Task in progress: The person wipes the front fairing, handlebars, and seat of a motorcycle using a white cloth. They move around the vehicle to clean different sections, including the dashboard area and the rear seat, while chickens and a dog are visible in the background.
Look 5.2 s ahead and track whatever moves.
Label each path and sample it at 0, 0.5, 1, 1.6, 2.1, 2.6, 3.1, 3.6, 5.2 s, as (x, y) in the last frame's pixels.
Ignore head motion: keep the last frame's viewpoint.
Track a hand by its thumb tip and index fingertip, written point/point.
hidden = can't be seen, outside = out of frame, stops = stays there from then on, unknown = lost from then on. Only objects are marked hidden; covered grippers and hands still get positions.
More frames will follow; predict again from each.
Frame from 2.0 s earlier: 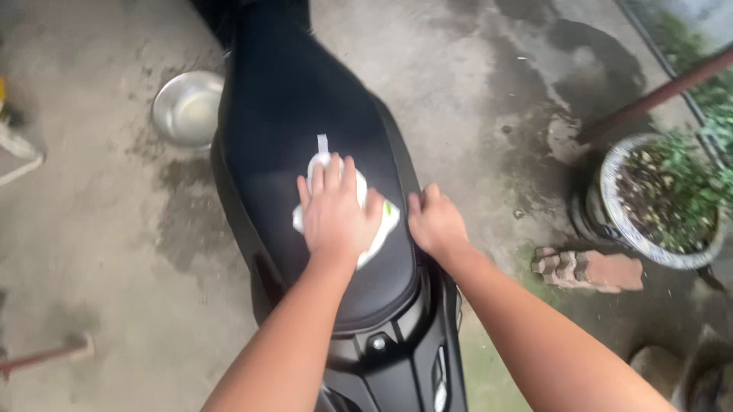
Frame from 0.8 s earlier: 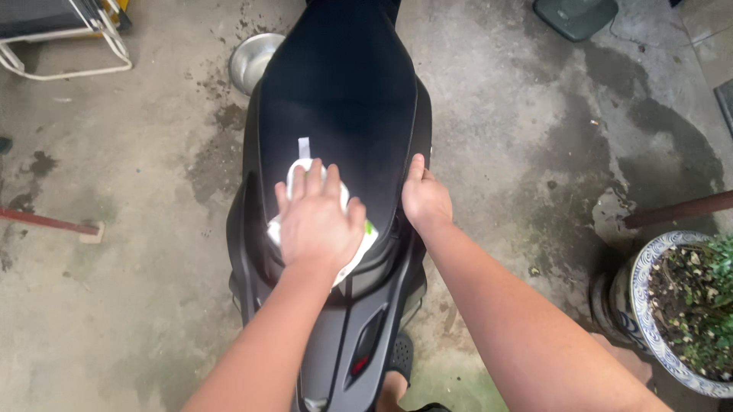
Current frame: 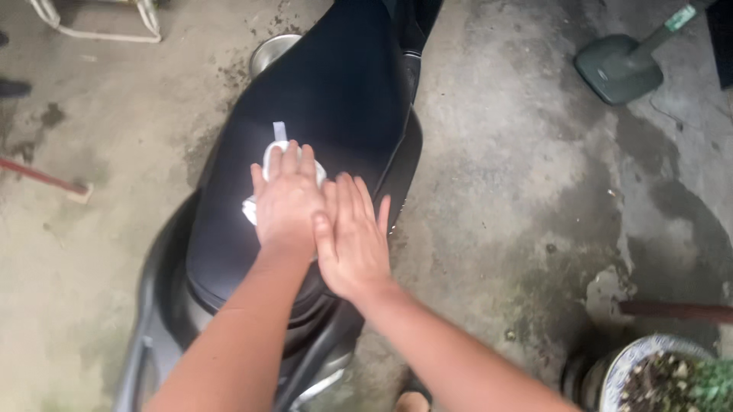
white cloth with green print: (286, 192) (261, 242) (299, 232) (310, 104) (256, 164) (329, 120) (297, 160) (323, 207) (400, 196)
left hand: (325, 180)/(306, 147) (295, 213)/(260, 181) (332, 211)/(299, 174) (333, 79)/(297, 61) (267, 133)/(220, 129) (333, 93)/(295, 85) (301, 130)/(274, 136) (317, 172)/(284, 184) (400, 180)/(386, 175)
right hand: (321, 213)/(333, 179) (329, 145)/(330, 125) (331, 139)/(327, 113) (337, 72)/(329, 55) (334, 70)/(320, 47) (337, 73)/(324, 53) (337, 78)/(323, 53) (336, 78)/(322, 54) (378, 140)/(374, 136)

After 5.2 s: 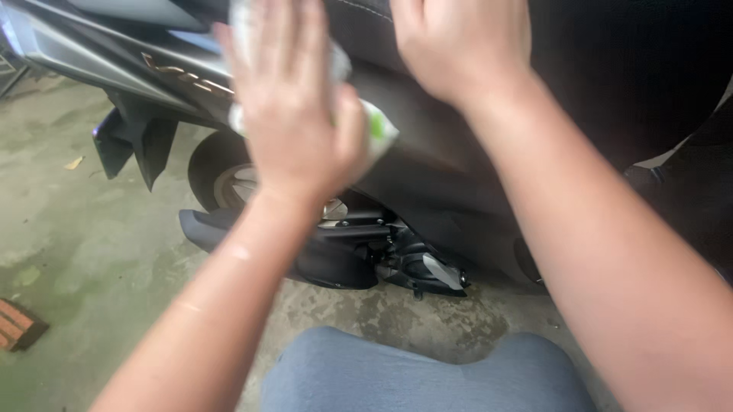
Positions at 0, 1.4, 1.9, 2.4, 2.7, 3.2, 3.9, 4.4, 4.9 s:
white cloth with green print: (309, 97) (422, 145) (437, 147) (485, 165) (519, 180) (492, 144) (531, 108) (546, 115) (535, 108)
left hand: (349, 93)/(324, 10) outside/(355, 8) unknown
right hand: outside/(425, 19) (374, 162)/(381, 123) (389, 166)/(395, 124) (452, 178)/(464, 142) (488, 202)/(509, 155) (472, 140)/(485, 100) (536, 85)/(553, 24) (544, 99)/(570, 38) (546, 104)/(570, 42)

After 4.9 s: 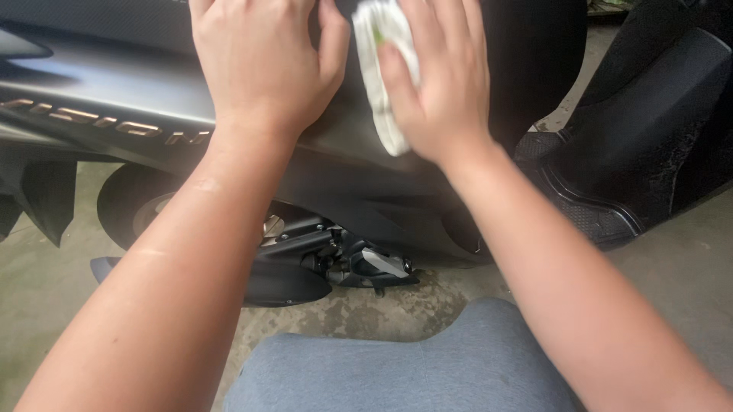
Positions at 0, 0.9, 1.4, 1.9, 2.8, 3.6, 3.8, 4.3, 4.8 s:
white cloth with green print: (395, 69) (517, 37) (421, 42) outside outside outside outside outside outside
right hand: (400, 63)/(408, 6) outside/(540, 9) (452, 4)/(469, 24) outside outside outside outside outside outside

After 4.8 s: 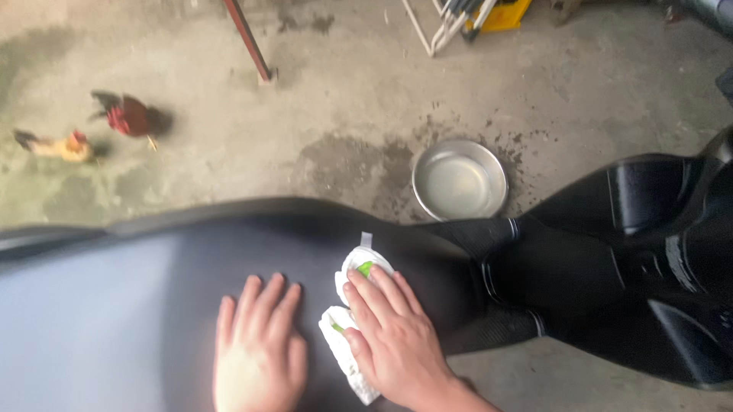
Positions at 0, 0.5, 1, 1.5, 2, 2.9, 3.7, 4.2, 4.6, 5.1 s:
white cloth with green print: (361, 320) (341, 265) (368, 299) (433, 288) (563, 287) outside outside outside outside outside
left hand: (295, 338)/(297, 288) (406, 258)/(382, 251) (409, 321)/(386, 275) (461, 334)/(464, 286) (564, 320)/(531, 268) outside outside outside outside outside
right hand: (348, 326)/(346, 281) (439, 252)/(428, 239) (451, 260)/(430, 237) (485, 298)/(453, 263) (643, 352)/(603, 288) outside outside outside outside outside

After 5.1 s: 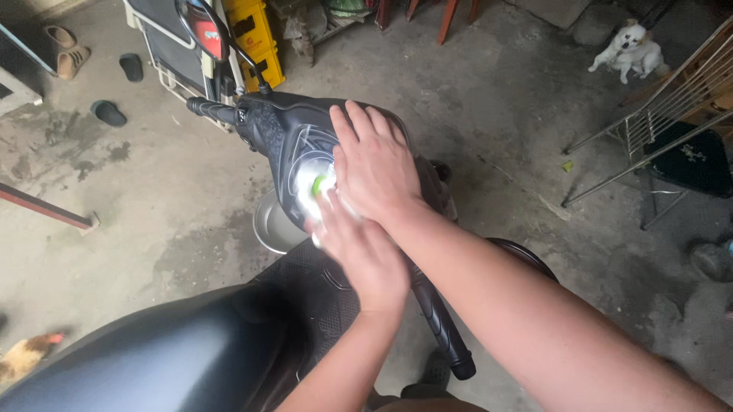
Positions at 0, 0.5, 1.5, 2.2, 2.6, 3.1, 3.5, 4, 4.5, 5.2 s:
white cloth with green print: (325, 197) (299, 166) (379, 180) (383, 172) (404, 232) (367, 153) (373, 156) (371, 148) (413, 162) (366, 140)
left hand: (354, 217)/(319, 195) (332, 193)/(304, 154) (372, 236)/(370, 190) (334, 136)/(306, 105) (334, 138)/(308, 104) (329, 140)/(302, 105) (321, 142)/(287, 118) (321, 134)/(291, 114) (323, 135)/(295, 116) (317, 144)/(275, 123)
right hand: (340, 145)/(336, 111) (335, 140)/(338, 110) (335, 231)/(334, 184) (353, 168)/(372, 129) (396, 211)/(412, 195) (350, 158)/(338, 121) (349, 164)/(331, 127) (357, 172)/(334, 152) (410, 189)/(386, 164) (365, 159)/(333, 147)

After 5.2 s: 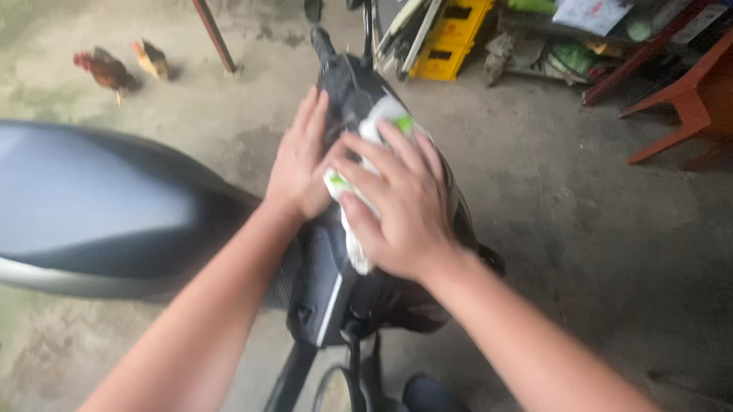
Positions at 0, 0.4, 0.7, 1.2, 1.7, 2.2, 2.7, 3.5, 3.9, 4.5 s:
white cloth with green print: (370, 177) (422, 173) (409, 172) (424, 191) (416, 161) (412, 219) (430, 156) (382, 75) (369, 114) (424, 122)
left hand: (345, 144)/(330, 96) (347, 122)/(327, 101) (339, 155)/(335, 124) (326, 142)/(305, 137) (353, 136)/(328, 143) (352, 143)/(340, 156) (344, 145)/(337, 158) (339, 135)/(320, 140) (337, 141)/(321, 143) (396, 159)/(376, 149)
right hand: (346, 194)/(334, 157) (414, 164)/(399, 126) (392, 194)/(399, 114) (413, 215)/(408, 166) (420, 163)/(400, 133) (416, 241)/(398, 201) (436, 151)/(420, 126) (375, 60)/(371, 46) (368, 98)/(342, 77) (432, 133)/(410, 108)

